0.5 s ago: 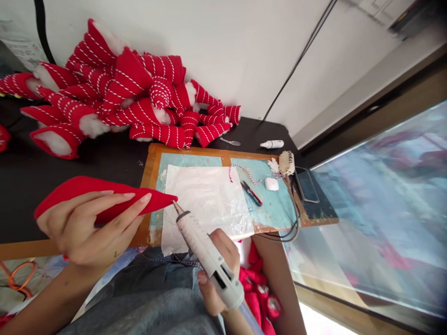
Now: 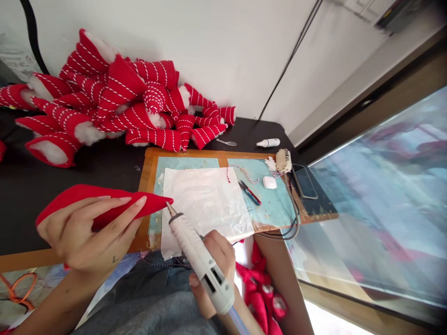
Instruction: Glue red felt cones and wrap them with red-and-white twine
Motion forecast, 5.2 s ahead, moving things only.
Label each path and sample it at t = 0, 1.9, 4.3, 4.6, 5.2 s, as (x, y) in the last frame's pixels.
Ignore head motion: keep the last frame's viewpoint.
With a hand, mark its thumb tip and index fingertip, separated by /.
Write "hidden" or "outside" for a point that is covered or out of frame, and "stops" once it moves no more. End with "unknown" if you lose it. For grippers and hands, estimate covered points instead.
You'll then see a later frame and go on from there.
red felt cone: hidden (148, 256) outside (242, 328) (243, 333)
white hot glue gun: (200, 261) (224, 240) (218, 198) stops
red-and-white twine: (170, 264) (170, 264) (185, 304) (175, 281) (179, 314)
right hand: (191, 280)/(194, 270) (208, 246)/(210, 238) outside (254, 318)/(238, 316) (251, 312)/(225, 313)

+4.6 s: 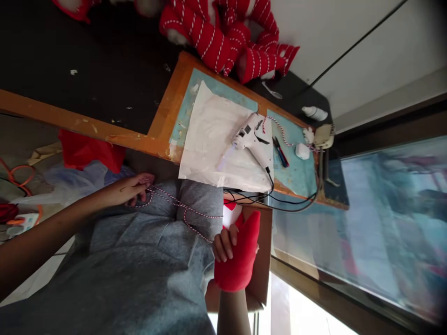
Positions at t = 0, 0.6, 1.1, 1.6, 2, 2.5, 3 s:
red felt cone: (240, 256) (238, 259) (220, 249) (211, 234) (204, 234) (201, 212) (198, 207)
red-and-white twine: (178, 205) (186, 223) (203, 207) (200, 207) (188, 212) (178, 199) (178, 204)
left hand: (153, 183)/(162, 182) (170, 229)/(189, 230) (195, 205)/(190, 195) (190, 197)/(203, 197) (205, 195)/(201, 197) (190, 177)/(179, 167) (194, 174)/(182, 174)
right hand: (256, 251)/(236, 247) (253, 247)/(221, 242) (248, 236)/(208, 227) (234, 226)/(207, 203) (223, 228)/(200, 213) (189, 211)/(199, 192) (183, 212)/(197, 190)

